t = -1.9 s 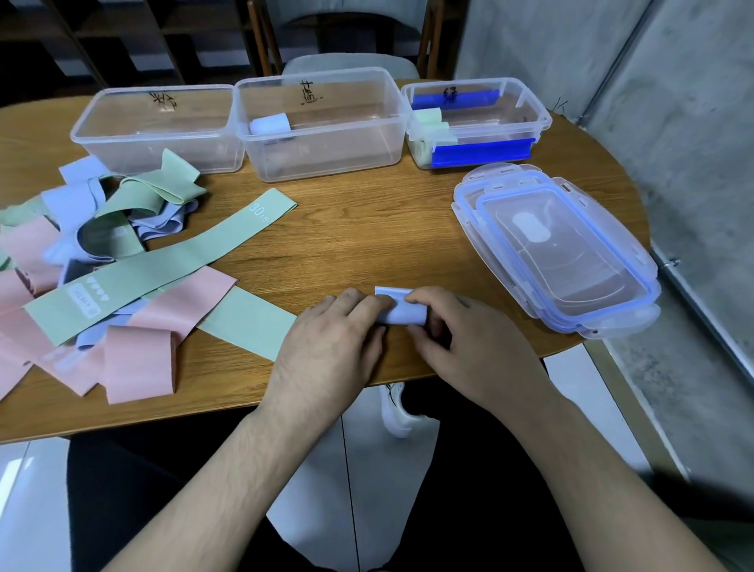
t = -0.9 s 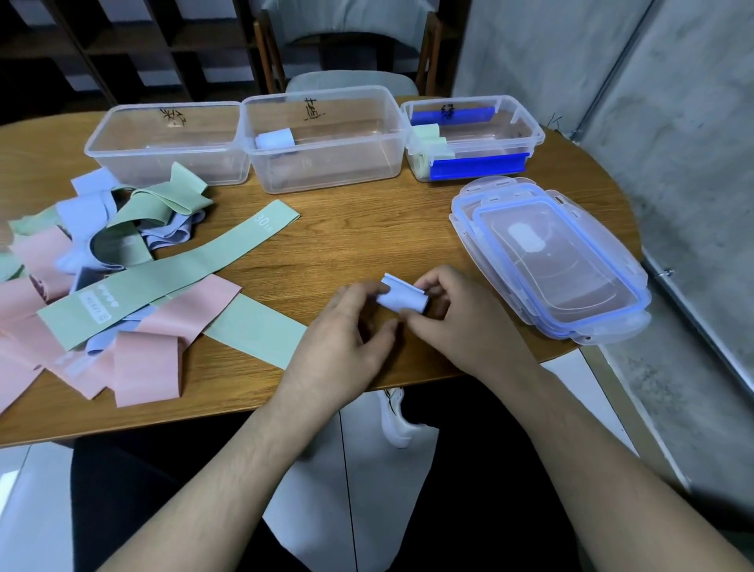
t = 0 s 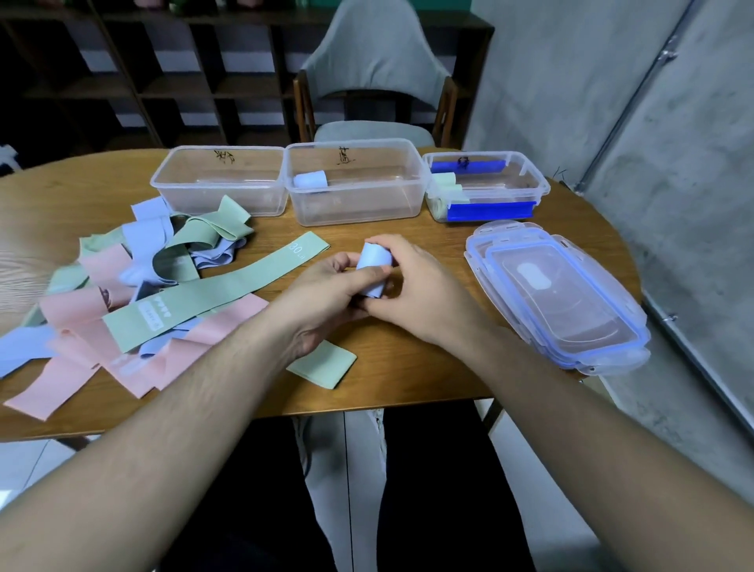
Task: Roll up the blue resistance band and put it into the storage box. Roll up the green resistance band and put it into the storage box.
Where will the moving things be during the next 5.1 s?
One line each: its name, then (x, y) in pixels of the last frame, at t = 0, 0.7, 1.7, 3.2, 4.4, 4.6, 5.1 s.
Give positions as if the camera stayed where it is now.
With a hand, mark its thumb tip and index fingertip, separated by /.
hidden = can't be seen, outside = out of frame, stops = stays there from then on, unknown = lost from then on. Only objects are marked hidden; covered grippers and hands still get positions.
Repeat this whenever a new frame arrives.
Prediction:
blue resistance band: (373, 267) (337, 163) (313, 184) (309, 191) stops
left hand: (390, 269)/(386, 266) (337, 175)/(335, 171) (309, 166)/(318, 167) (305, 212)/(305, 219) (272, 324)/(266, 318) stops
right hand: (364, 299)/(366, 238) (316, 187)/(338, 152) (323, 191)/(322, 183) (319, 212)/(319, 219) (270, 288)/(227, 265) (251, 281)/(229, 248) (262, 293)/(280, 282)

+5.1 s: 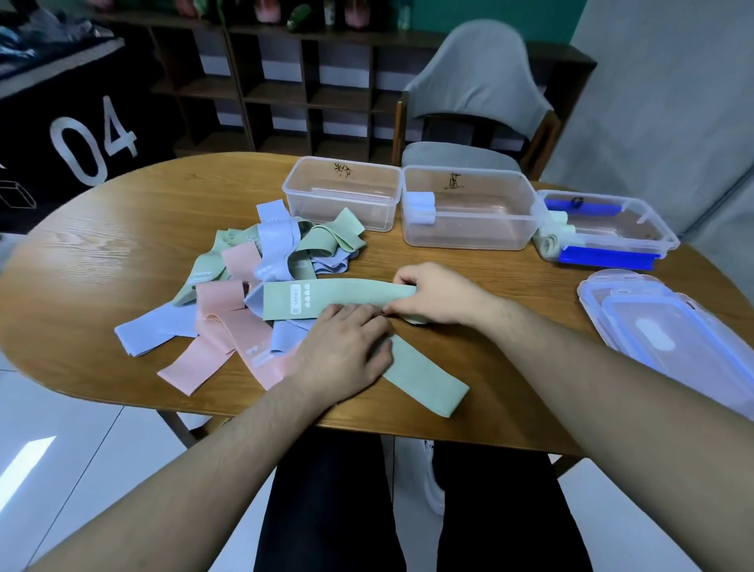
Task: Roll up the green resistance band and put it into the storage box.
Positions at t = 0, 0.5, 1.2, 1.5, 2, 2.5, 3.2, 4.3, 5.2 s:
green resistance band: (351, 296) (391, 286) (497, 301) (539, 352) (573, 363) (548, 356) (518, 331) (542, 362) (540, 369)
left hand: (388, 343)/(383, 334) (415, 328)/(414, 312) (474, 284)/(477, 282) (483, 300)/(478, 288) (528, 275)/(541, 284) (523, 277)/(518, 265) (516, 271)/(496, 257) (535, 429)/(522, 414) (532, 421)/(523, 406)
right hand: (382, 309)/(402, 301) (410, 300)/(426, 299) (507, 316)/(498, 315) (534, 359)/(526, 342) (575, 354)/(571, 372) (551, 350)/(543, 349) (528, 334)/(526, 308) (552, 429)/(538, 409) (553, 419)/(556, 417)

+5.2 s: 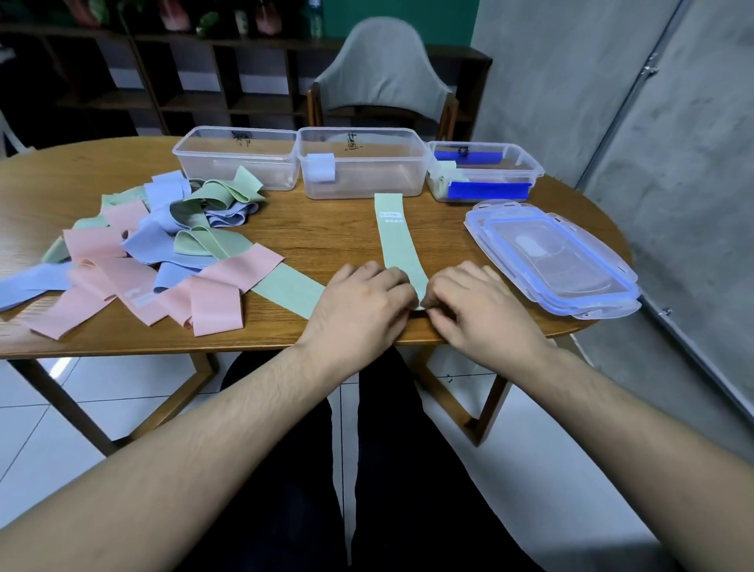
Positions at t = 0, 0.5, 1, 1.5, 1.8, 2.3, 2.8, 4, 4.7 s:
left hand: (406, 309)/(404, 303) (398, 319)/(406, 314) (411, 319)/(413, 307) (410, 310)/(407, 309) (409, 318)/(402, 311) (409, 302)/(411, 303) (407, 306)/(395, 298) (405, 292)/(404, 280) (402, 289)/(400, 283)
right hand: (431, 311)/(432, 307) (429, 318)/(422, 314) (428, 321)/(416, 304) (423, 311)/(423, 310) (422, 316)/(425, 313) (425, 305)/(417, 302) (419, 292)/(409, 292) (418, 295)/(414, 294) (421, 298)/(414, 286)

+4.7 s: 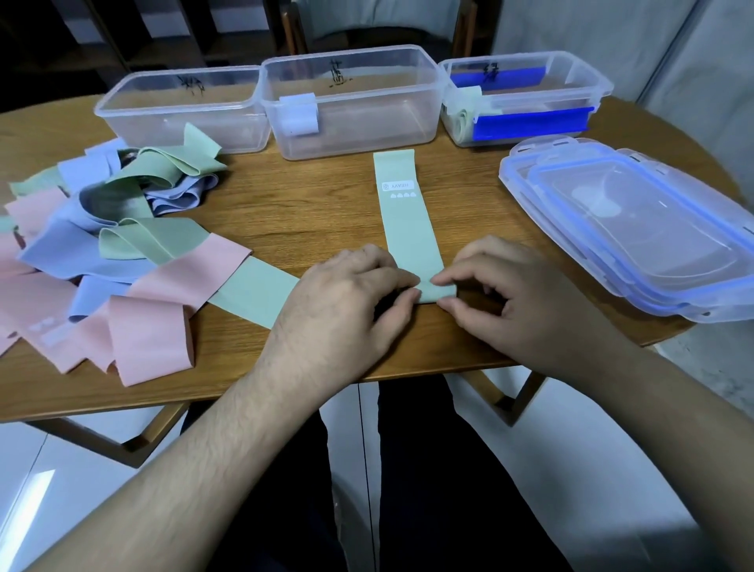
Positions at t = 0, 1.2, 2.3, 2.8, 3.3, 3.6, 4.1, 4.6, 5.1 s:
green resistance band: (410, 230) (408, 240) (410, 250) (408, 244) (408, 243) (409, 241) (428, 278) stops
left hand: (416, 290)/(414, 278) (418, 304)/(424, 282) (419, 313)/(419, 292) (419, 298)/(417, 277) (411, 287)/(408, 275) (415, 291)/(402, 265) (430, 327)/(412, 315) (431, 326)/(420, 298) (427, 314)/(419, 298)
right hand: (446, 300)/(434, 282) (444, 298)/(434, 283) (449, 308)/(434, 287) (444, 300)/(432, 284) (446, 301)/(434, 275) (437, 291)/(427, 270) (458, 326)/(445, 303) (454, 334)/(451, 311) (455, 321)/(446, 298)

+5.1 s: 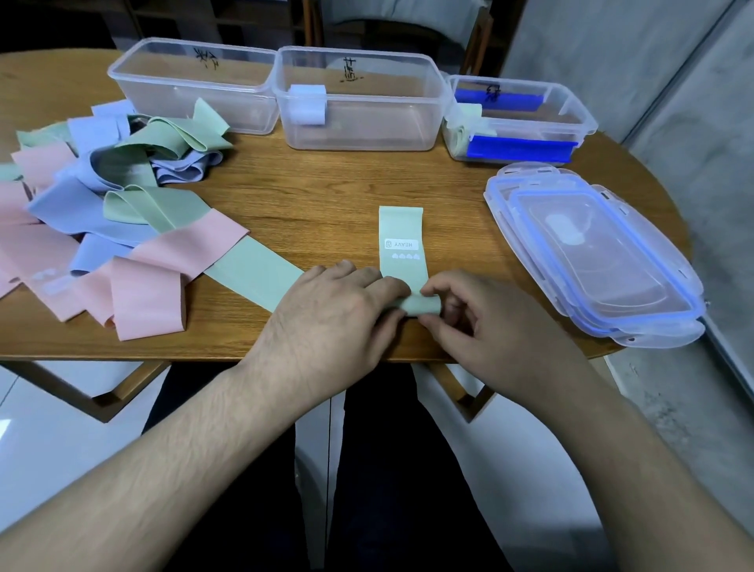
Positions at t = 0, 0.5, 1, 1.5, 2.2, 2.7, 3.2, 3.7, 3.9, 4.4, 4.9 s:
green resistance band: (406, 274) (407, 270) (407, 265) (408, 263) (416, 304) (416, 305) (416, 298) (418, 291) (417, 288) (416, 280) (423, 311)
left hand: (400, 310)/(395, 295) (397, 292)/(393, 288) (391, 280)/(384, 279) (392, 296)/(389, 266) (399, 332)/(399, 305) (407, 327)/(405, 304) (400, 319)/(393, 298) (400, 311)/(395, 289) (397, 306)/(393, 285) (407, 298)/(405, 258) (405, 328)/(401, 300)
right hand: (423, 319)/(419, 298) (422, 306)/(417, 285) (426, 299)/(415, 277) (418, 297)/(414, 267) (429, 339)/(423, 312) (431, 340)/(425, 314) (427, 321)/(420, 294) (425, 312)/(419, 287) (426, 316)/(420, 282) (422, 302)/(417, 279) (430, 332)/(427, 309)

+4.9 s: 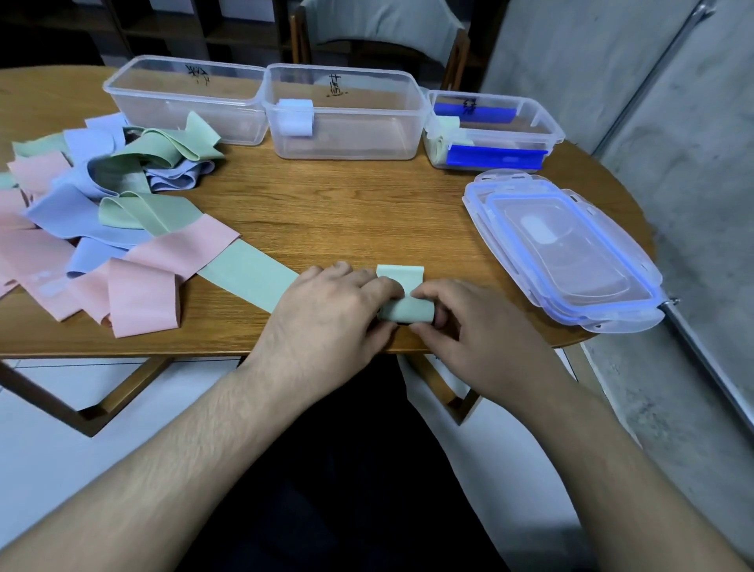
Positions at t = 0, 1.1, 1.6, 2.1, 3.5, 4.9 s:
green resistance band: (406, 304) (408, 295) (409, 287) (407, 278) (410, 240) (518, 65)
left hand: (390, 322)/(386, 295) (390, 300)/(388, 280) (387, 294)/(394, 278) (384, 294)/(391, 263) (420, 240)/(429, 229) (511, 70)/(512, 75)
right hand: (414, 324)/(410, 303) (411, 314)/(407, 287) (413, 304)/(404, 278) (417, 286)/(406, 266) (392, 281)/(434, 235) (488, 79)/(512, 67)

